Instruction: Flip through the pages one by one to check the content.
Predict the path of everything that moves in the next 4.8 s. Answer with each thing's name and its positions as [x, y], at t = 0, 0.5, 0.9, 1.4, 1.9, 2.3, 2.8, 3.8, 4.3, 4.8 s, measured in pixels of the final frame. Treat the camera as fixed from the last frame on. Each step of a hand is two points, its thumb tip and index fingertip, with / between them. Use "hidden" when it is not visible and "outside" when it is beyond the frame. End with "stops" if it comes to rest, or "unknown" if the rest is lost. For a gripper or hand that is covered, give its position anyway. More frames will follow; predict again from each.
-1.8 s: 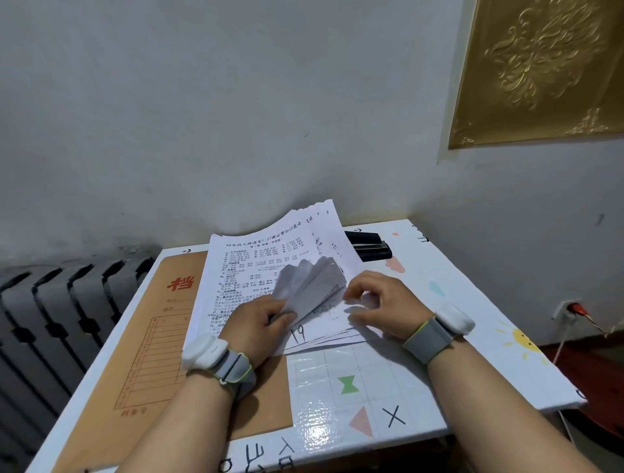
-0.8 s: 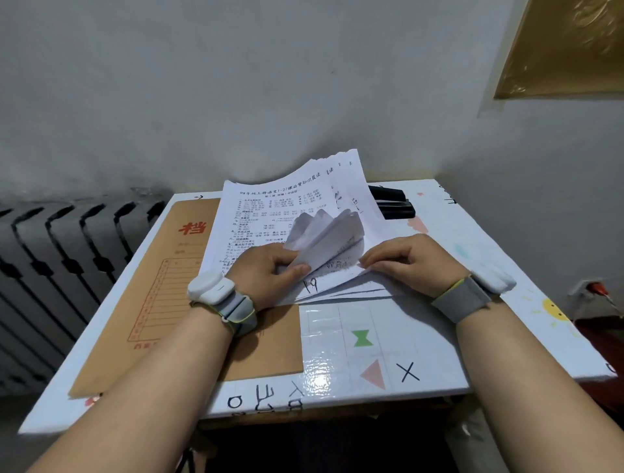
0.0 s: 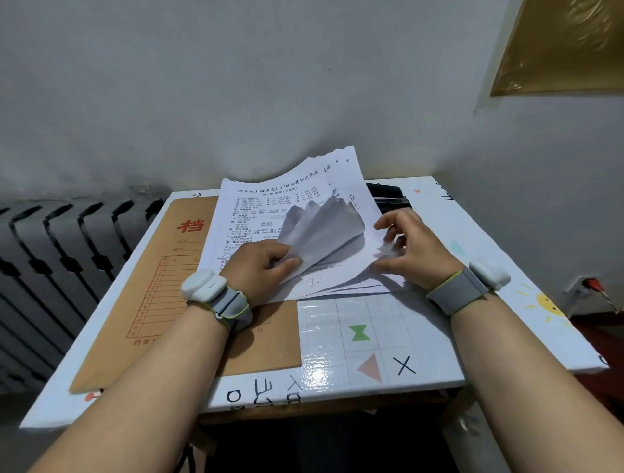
stack of printed papers: [291, 229] [288, 228] [291, 228] [291, 226] [289, 228] [283, 229] [283, 221] [258, 232] [283, 230] [293, 232]
single printed sheet: hidden hidden hidden hidden [347, 265] [341, 249] [441, 95] [361, 184] [320, 252] hidden
left hand: [300, 258]/[290, 271] [314, 282]/[314, 251] [297, 258]/[280, 274] [304, 261]/[299, 260] [295, 252]/[273, 269] [287, 248]/[286, 254] [304, 260]/[300, 265] [213, 229]/[227, 217] [270, 251]/[292, 241] [320, 279]/[320, 253]
right hand: [370, 266]/[372, 233] [362, 259]/[375, 259] [368, 268]/[370, 225] [373, 257]/[376, 232] [376, 240]/[404, 225] [364, 233]/[376, 226] [495, 85]/[490, 100] [407, 182]/[400, 186] [331, 221]/[345, 231] [376, 220]/[374, 214]

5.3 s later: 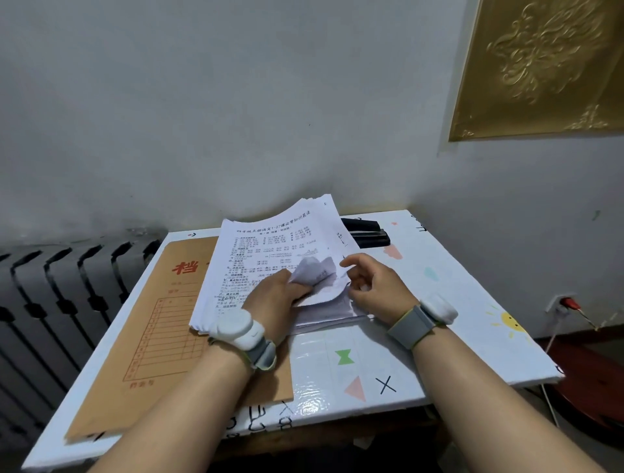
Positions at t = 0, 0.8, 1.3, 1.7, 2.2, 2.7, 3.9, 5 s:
left hand: [305, 301]/[317, 283] [295, 297]/[303, 271] [312, 311]/[313, 280] [292, 293]/[306, 266] [308, 306]/[312, 276] [317, 319]/[317, 289] [293, 295]/[296, 266] [306, 322]/[307, 268]
right hand: [348, 291]/[340, 268] [357, 287]/[346, 272] [364, 284]/[352, 275] [372, 287]/[361, 283] [379, 284]/[365, 283] [380, 284]/[365, 284] [386, 281]/[369, 277] [366, 274]/[379, 285]

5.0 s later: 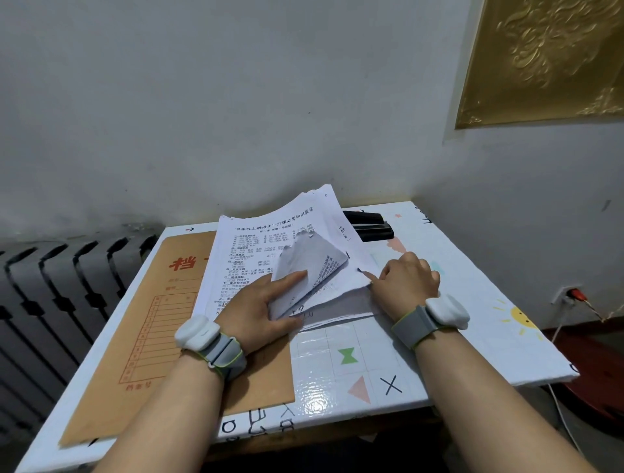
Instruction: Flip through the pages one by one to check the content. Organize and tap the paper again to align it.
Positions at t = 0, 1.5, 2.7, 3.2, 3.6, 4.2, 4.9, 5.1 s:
stack of printed papers: [283, 261] [275, 270] [234, 257] [284, 254] [281, 264] [329, 191] [343, 189] [357, 196]
single printed sheet: [343, 306] [360, 220] [281, 255] hidden hidden hidden hidden hidden
left hand: [307, 320]/[307, 264] [288, 286]/[295, 258] [190, 237]/[198, 255] [321, 301]/[294, 301] [266, 287]/[251, 268] [286, 226]/[275, 207] [310, 198]/[303, 191] [320, 205]/[309, 193]
right hand: [369, 269]/[382, 280] [389, 243]/[396, 258] [330, 255]/[331, 252] [356, 230]/[355, 256] [311, 264]/[325, 261] [346, 216]/[348, 204] [374, 213]/[377, 201] [380, 220]/[385, 205]

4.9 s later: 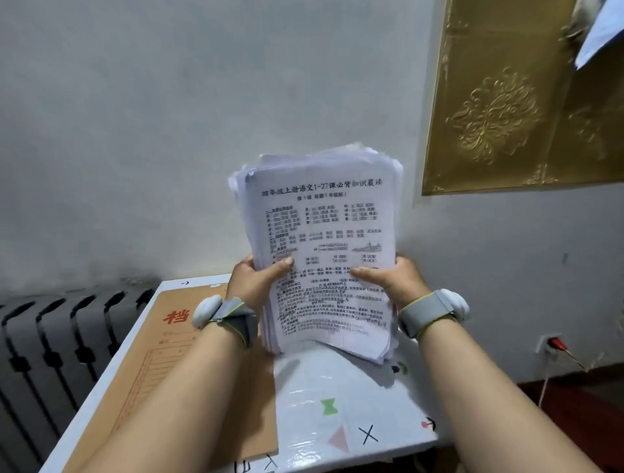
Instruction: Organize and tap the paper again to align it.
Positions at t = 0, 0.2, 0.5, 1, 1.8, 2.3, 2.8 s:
stack of printed papers: [324, 252] [335, 257] [332, 246] [338, 240] [290, 249] [296, 307] [284, 259]
left hand: [296, 260]/[290, 253] [304, 265]/[295, 255] [295, 256]/[294, 252] [305, 251]/[300, 242] [233, 269]/[227, 257] [238, 289]/[233, 296] [220, 263]/[221, 268]
right hand: [350, 272]/[353, 261] [356, 277]/[360, 265] [358, 268]/[361, 254] [370, 246]/[372, 236] [338, 282]/[341, 269] [348, 298]/[350, 293] [360, 291]/[357, 268]

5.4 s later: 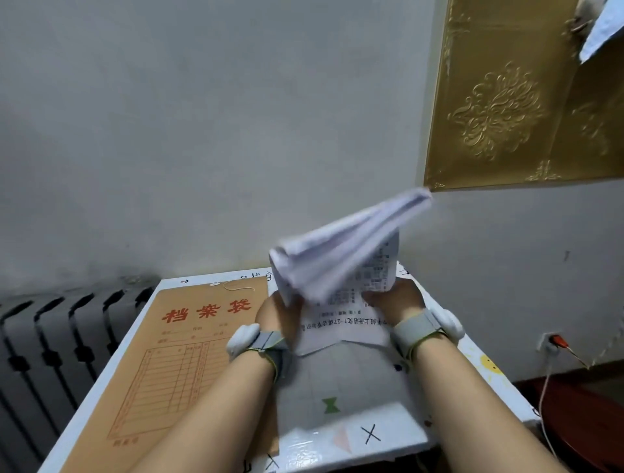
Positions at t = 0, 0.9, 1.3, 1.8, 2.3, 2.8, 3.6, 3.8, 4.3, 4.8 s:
stack of printed papers: [339, 268] [331, 246] [336, 209] [331, 235] [308, 228] [296, 266] [316, 264] [322, 269] [333, 266] [335, 274]
left hand: [295, 290]/[293, 291] [307, 279]/[307, 276] [301, 258]/[305, 270] [302, 302]/[293, 303] [298, 296]/[302, 302] [250, 278]/[247, 270] [281, 285]/[278, 283] [283, 297]/[278, 294] [292, 297]/[289, 316] [289, 307]/[284, 309]
right hand: [366, 292]/[369, 298] [355, 274]/[356, 273] [360, 260]/[359, 266] [355, 284]/[356, 285] [360, 284]/[364, 278] [346, 296]/[346, 290] [372, 276]/[374, 283] [366, 293]/[370, 283] [367, 293]/[369, 298] [379, 302]/[386, 296]

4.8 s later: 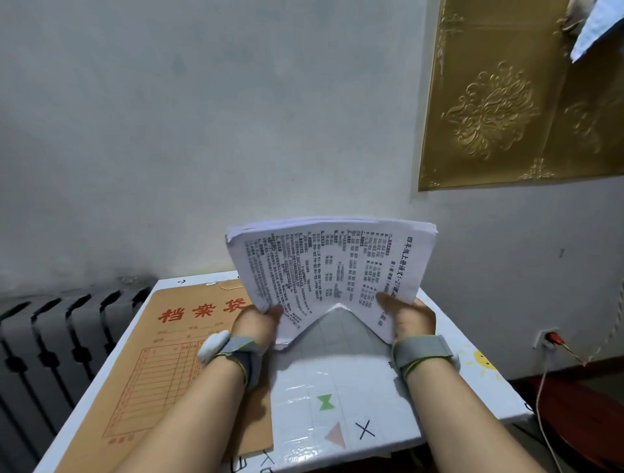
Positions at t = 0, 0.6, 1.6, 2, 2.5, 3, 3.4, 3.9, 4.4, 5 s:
stack of printed papers: [330, 271] [324, 262] [316, 249] [332, 242] [332, 246] [324, 248] [299, 277] [304, 255] [329, 270] [296, 301]
left hand: [284, 304]/[280, 307] [314, 322]/[319, 324] [293, 296]/[290, 287] [304, 294]/[302, 299] [299, 304]/[304, 307] [307, 291]/[307, 280] [252, 305]/[254, 297] [254, 271]/[253, 264] [287, 302]/[283, 307] [242, 306]/[213, 278]
right hand: [373, 299]/[380, 292] [339, 289]/[342, 277] [346, 287]/[345, 276] [349, 286]/[350, 283] [356, 287]/[355, 287] [327, 296]/[326, 290] [351, 281]/[354, 269] [357, 279]/[358, 264] [374, 295]/[379, 288] [346, 322]/[343, 308]

